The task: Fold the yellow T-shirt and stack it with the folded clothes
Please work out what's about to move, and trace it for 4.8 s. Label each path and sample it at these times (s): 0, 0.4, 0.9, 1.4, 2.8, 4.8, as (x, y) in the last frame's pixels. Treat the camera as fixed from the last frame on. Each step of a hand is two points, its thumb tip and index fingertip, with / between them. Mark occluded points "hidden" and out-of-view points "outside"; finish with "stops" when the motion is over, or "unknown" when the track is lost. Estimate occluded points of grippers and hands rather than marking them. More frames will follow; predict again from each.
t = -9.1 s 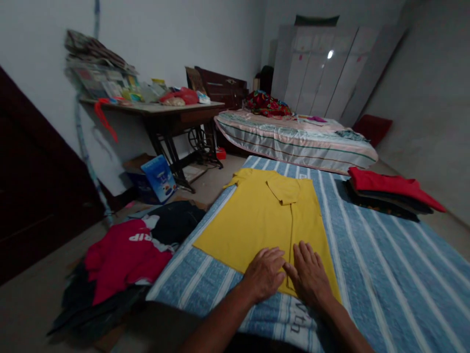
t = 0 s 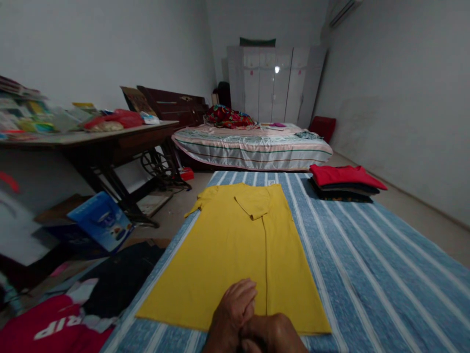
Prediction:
right hand: (251, 348)/(247, 352) (251, 348)/outside (245, 349)/(240, 333) (253, 335)/(241, 330) (245, 336)/(241, 331) unknown

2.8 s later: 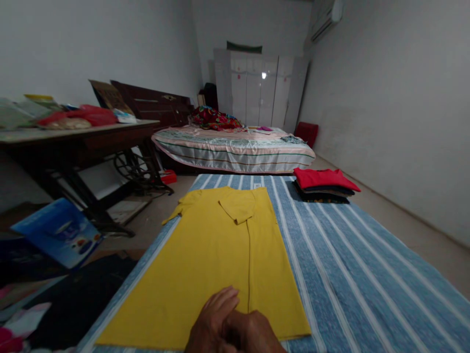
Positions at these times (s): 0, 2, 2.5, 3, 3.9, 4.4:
yellow T-shirt: (220, 255) (220, 255) (220, 255) (217, 237) stops

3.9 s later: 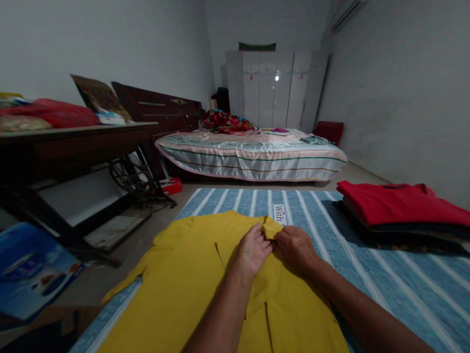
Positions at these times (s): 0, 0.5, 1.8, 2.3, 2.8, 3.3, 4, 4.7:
yellow T-shirt: (213, 299) (213, 300) (221, 297) (222, 294) (222, 294) (222, 296) (222, 303) (211, 311)
left hand: (261, 225)/(268, 225) (272, 238)/(271, 230) (249, 231)/(248, 230) (246, 223)/(246, 227) (242, 222)/(241, 225) (243, 222)/(241, 225) (242, 232)/(238, 227) (277, 324)/(275, 326)
right hand: (279, 239)/(280, 245) (281, 240)/(281, 247) (298, 226)/(297, 226) (289, 227)/(292, 223) (287, 223)/(290, 220) (287, 223)/(289, 217) (286, 223)/(290, 217) (286, 232)/(291, 228)

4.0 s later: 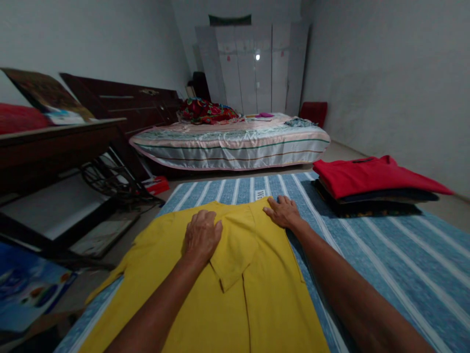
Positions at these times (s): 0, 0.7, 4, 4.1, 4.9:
yellow T-shirt: (211, 288) (191, 311) (204, 292) stops
left hand: (218, 223)/(216, 219) (247, 298)/(248, 300) (249, 276)/(251, 275) stops
right hand: (264, 209)/(269, 202) (263, 217)/(270, 213) (277, 214)/(275, 216) (278, 214)/(275, 214) (273, 207)/(277, 207)

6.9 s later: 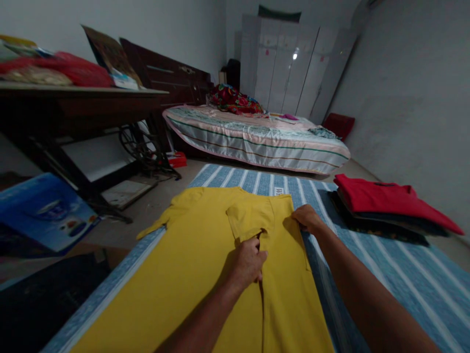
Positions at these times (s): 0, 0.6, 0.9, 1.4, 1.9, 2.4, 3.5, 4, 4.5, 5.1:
yellow T-shirt: (223, 263) (223, 265) (223, 266) (223, 262) (222, 259) (221, 260) (217, 304) (216, 310) (214, 324) (216, 326)
left hand: (265, 254)/(265, 258) (264, 255)/(265, 259) (264, 255)/(265, 259) (264, 255)/(266, 259) (265, 255)/(264, 259) (260, 255)/(257, 260) (278, 315)/(274, 321) (283, 352)/outside outside outside
right hand: (288, 213)/(291, 216) (289, 215)/(294, 223) (293, 212)/(297, 213) (285, 212)/(284, 210) (276, 206)/(282, 204) (276, 206)/(282, 203) (279, 246)/(286, 240) (279, 257)/(287, 249) (280, 273)/(287, 258) (285, 315)/(289, 287)

